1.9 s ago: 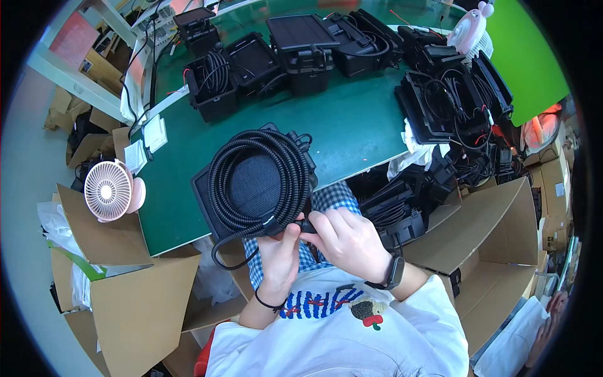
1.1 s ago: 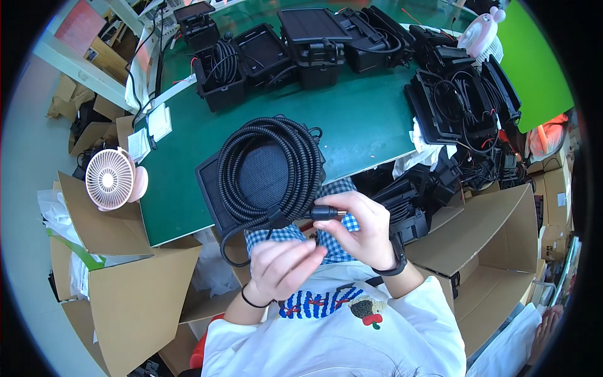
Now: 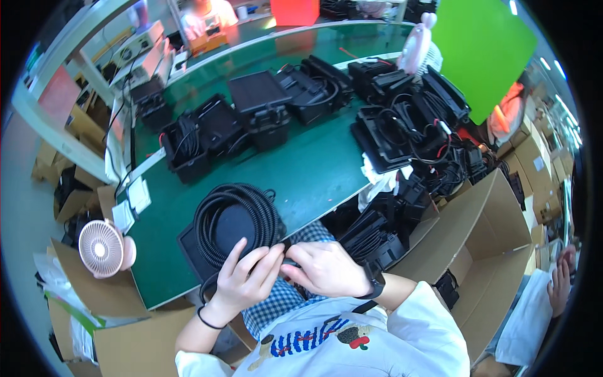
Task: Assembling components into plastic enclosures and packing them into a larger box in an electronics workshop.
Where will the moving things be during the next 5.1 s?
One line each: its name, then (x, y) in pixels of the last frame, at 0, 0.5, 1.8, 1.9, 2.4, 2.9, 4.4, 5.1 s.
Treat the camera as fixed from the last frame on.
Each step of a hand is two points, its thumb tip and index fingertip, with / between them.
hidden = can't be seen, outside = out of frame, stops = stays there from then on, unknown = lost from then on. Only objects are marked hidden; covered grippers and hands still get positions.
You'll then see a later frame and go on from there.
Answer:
black plastic enclosure with solar panel: (231, 236) (231, 236) (231, 236) (231, 236) (231, 236) (231, 236) (302, 186) (299, 182)
coiled black corrugated cable: (236, 224) (236, 223) (234, 226) (233, 225) (233, 228) (230, 227) (314, 197) (312, 193)
left hand: (274, 263)/(277, 252) (277, 264)/(278, 249) (274, 263)/(276, 248) (273, 256)/(276, 243) (277, 259)/(280, 243) (281, 262)/(276, 241) (138, 117)/(125, 117) (137, 100)/(139, 110)
right hand: (283, 269)/(294, 258) (288, 268)/(292, 248) (289, 257)/(286, 244) (290, 256)/(288, 242) (293, 262)/(291, 243) (286, 262)/(286, 248) (327, 219)/(319, 212) (323, 213)/(315, 208)

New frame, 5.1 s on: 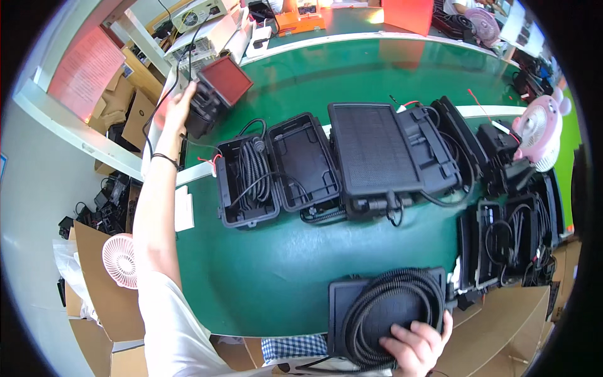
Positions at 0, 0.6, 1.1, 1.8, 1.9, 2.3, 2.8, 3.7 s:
black plastic enclosure with solar panel: (386, 316) (381, 312) (501, 345) (529, 331) (524, 330) (475, 334) (471, 327) hidden
coiled black corrugated cable: (392, 319) (377, 315) hidden hidden (517, 358) (463, 355) (458, 355) hidden
black plastic enclosure with solar panel: (213, 96) (110, 208) (261, 302) (263, 291) stops
left hand: (194, 84)/(196, 94) (91, 269)/(87, 245) (258, 329)/(228, 318) (368, 310)/(370, 279) (350, 303)/(363, 281) (317, 296)/(350, 276) (316, 296)/(348, 276) (333, 302)/(363, 283)
right hand: (392, 349)/(387, 339) (377, 339)/(367, 333) unknown

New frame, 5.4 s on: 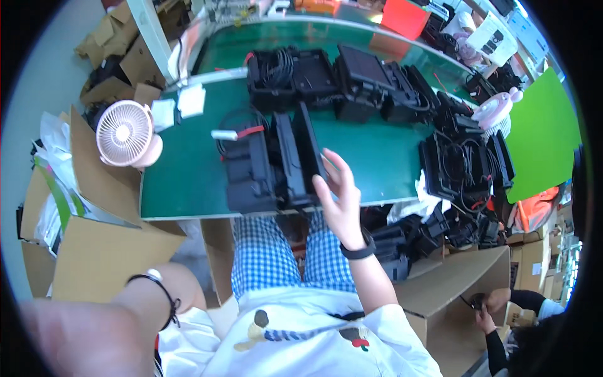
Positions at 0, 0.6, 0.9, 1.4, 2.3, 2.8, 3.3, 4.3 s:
black plastic enclosure with solar panel: (270, 165) (310, 175) (328, 164) (328, 162) (323, 172) (323, 175) (324, 172) (315, 178)
coiled black corrugated cable: hidden hidden (326, 182) (331, 183) (208, 168) stops
right hand: (317, 180)/(330, 152) (365, 155)/(360, 146) (392, 128)/(380, 120) (394, 125)/(378, 116) (388, 128)/(369, 118) (384, 129)/(364, 120) (380, 128)/(364, 118) (372, 133)/(356, 125)

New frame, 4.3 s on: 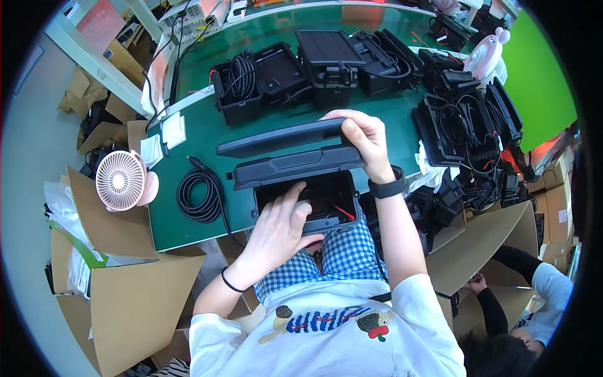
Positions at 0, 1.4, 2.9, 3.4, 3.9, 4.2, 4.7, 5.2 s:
black plastic enclosure with solar panel: (301, 179) (293, 174) (293, 175) (292, 172) (291, 165) stops
left hand: (320, 238)/(308, 207) (297, 209)/(275, 198) (279, 203)/(250, 188) (278, 202)/(249, 185) (276, 196)/(246, 179) (259, 186)/(247, 185) (263, 185)/(218, 164) (304, 187)/(317, 141)
right hand: (341, 123)/(325, 117) (337, 120)/(321, 115) (346, 187)/(341, 186) (335, 189)/(330, 172) (331, 173)/(338, 157) (325, 164)/(333, 151) (328, 167)/(341, 129) (329, 182)/(346, 139)

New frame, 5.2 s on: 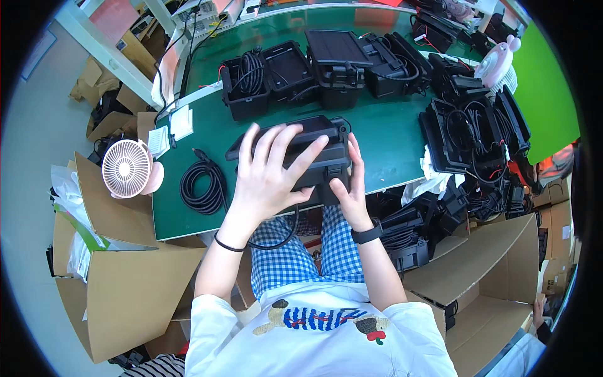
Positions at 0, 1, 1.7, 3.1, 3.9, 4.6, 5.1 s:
black plastic enclosure with solar panel: (294, 162) (301, 175) (299, 170) (299, 170) (352, 176) (507, 282) (461, 296)
coiled black corrugated cable: (204, 187) (202, 185) (301, 162) (298, 157) (409, 147) (485, 289) (455, 313)
left hand: (305, 185)/(319, 139) (222, 176)/(200, 162) (327, 219)/(325, 189) (335, 196)/(338, 180) (233, 215)/(244, 203) (218, 186)/(223, 184) (207, 186)/(212, 185)
right hand: (330, 181)/(350, 139) (364, 163)/(362, 154) (378, 179)/(376, 158) (344, 194)/(354, 190) (362, 184)/(373, 151) (497, 301)/(489, 304) (464, 309)/(455, 322)

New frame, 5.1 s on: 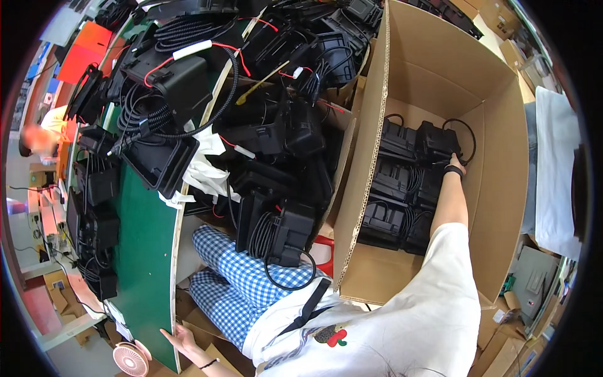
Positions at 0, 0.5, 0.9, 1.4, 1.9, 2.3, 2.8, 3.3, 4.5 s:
coiled black corrugated cable: (450, 162) (453, 125) (436, 143) hidden hidden hidden hidden hidden hidden
black plastic enclosure with hinged lid: (98, 273) (98, 273) (98, 273) (98, 273) (98, 273) (96, 283) (118, 304) (125, 308) (134, 311)
coiled black corrugated cable: (79, 305) (79, 305) (79, 305) (79, 305) (79, 305) (89, 308) (107, 328) (136, 356) (139, 362)
left hand: (159, 328)/(162, 322) (160, 328)/(163, 320) (161, 328)/(164, 321) (168, 329)/(169, 319) (128, 308)/(117, 308) (118, 293)/(112, 295) (124, 313)/(102, 308) (133, 360)/(131, 357) (183, 343)/(168, 344)
right hand: (454, 151)/(461, 168) (454, 123)/(465, 120) (446, 141)/(454, 142) (424, 132)/(441, 122) (424, 125)/(427, 132) (183, 272)/(181, 263) (136, 302)/(116, 273) (130, 293)/(118, 281) (165, 310)/(148, 295)

